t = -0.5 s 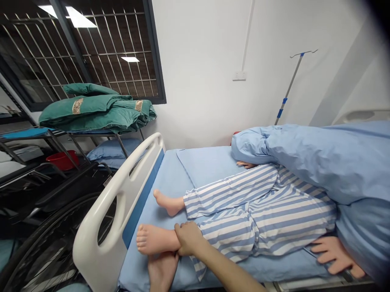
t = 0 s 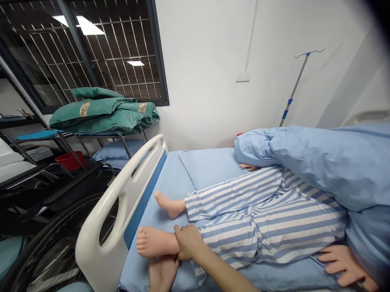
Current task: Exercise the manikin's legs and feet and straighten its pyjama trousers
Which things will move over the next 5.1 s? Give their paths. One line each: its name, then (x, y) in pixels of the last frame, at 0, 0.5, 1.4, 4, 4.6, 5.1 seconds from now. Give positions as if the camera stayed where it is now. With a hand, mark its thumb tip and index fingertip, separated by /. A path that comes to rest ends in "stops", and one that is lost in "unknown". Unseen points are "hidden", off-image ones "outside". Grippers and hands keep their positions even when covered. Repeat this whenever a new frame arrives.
manikin's left leg in striped pyjamas: (232, 239) (235, 223) (330, 161) (235, 230) (282, 164) (279, 168)
right hand: (178, 259)/(178, 235) (167, 238)/(165, 222) (282, 100)/(265, 96) (164, 240)/(163, 231) (253, 103)/(247, 118) (236, 122)/(235, 129)

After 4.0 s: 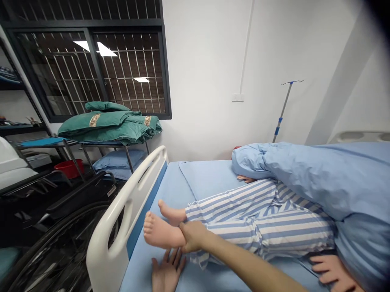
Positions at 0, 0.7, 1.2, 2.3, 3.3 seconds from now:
manikin's left leg in striped pyjamas: (235, 235) (268, 174) (266, 177) (229, 245) (233, 246)
right hand: (170, 244)/(168, 236) (245, 128)/(241, 138) (233, 141)/(232, 146) (185, 255)/(184, 242) (184, 258)/(184, 240)

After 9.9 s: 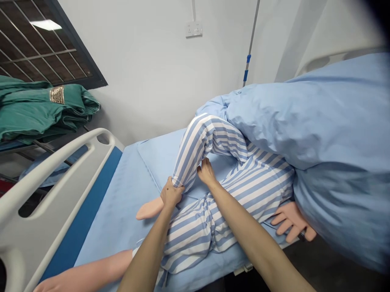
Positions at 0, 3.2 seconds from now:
manikin's right leg in striped pyjamas: (196, 142) (187, 162)
left hand: (182, 186)/(175, 183) (160, 200)/(154, 197)

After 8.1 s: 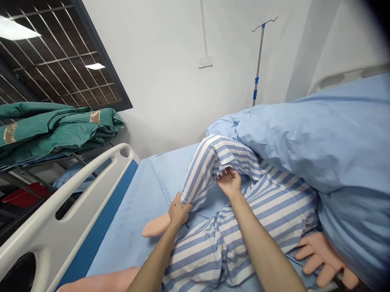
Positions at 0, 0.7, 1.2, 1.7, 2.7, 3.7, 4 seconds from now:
manikin's right leg in striped pyjamas: (206, 161) (202, 169) (194, 185) (191, 190) (189, 198) (183, 206) (183, 206)
left hand: (190, 204)/(185, 198) (180, 214)/(177, 206) (159, 230)/(159, 216) (149, 239)/(152, 220) (140, 238)/(141, 226) (138, 244)/(141, 230) (138, 238)/(141, 228)
right hand: (230, 171)/(229, 172) (230, 171)/(228, 172) (225, 175)/(224, 175) (223, 179)/(222, 176) (220, 185)/(220, 181) (200, 192)/(202, 193) (203, 187)/(205, 192)

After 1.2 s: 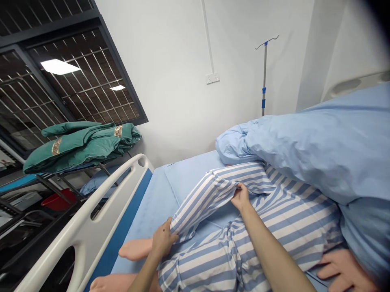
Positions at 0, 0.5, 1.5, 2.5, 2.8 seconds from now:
manikin's right leg in striped pyjamas: (206, 193) (203, 199) (201, 206) (196, 214) (196, 214)
left hand: (174, 236)/(173, 222) (164, 244)/(166, 226) (156, 243)/(157, 232) (154, 248)/(157, 235) (154, 242)/(157, 233)
right hand: (235, 184)/(234, 184) (234, 188)/(233, 185) (231, 195)/(231, 191) (212, 201)/(213, 202) (214, 196)/(216, 200)

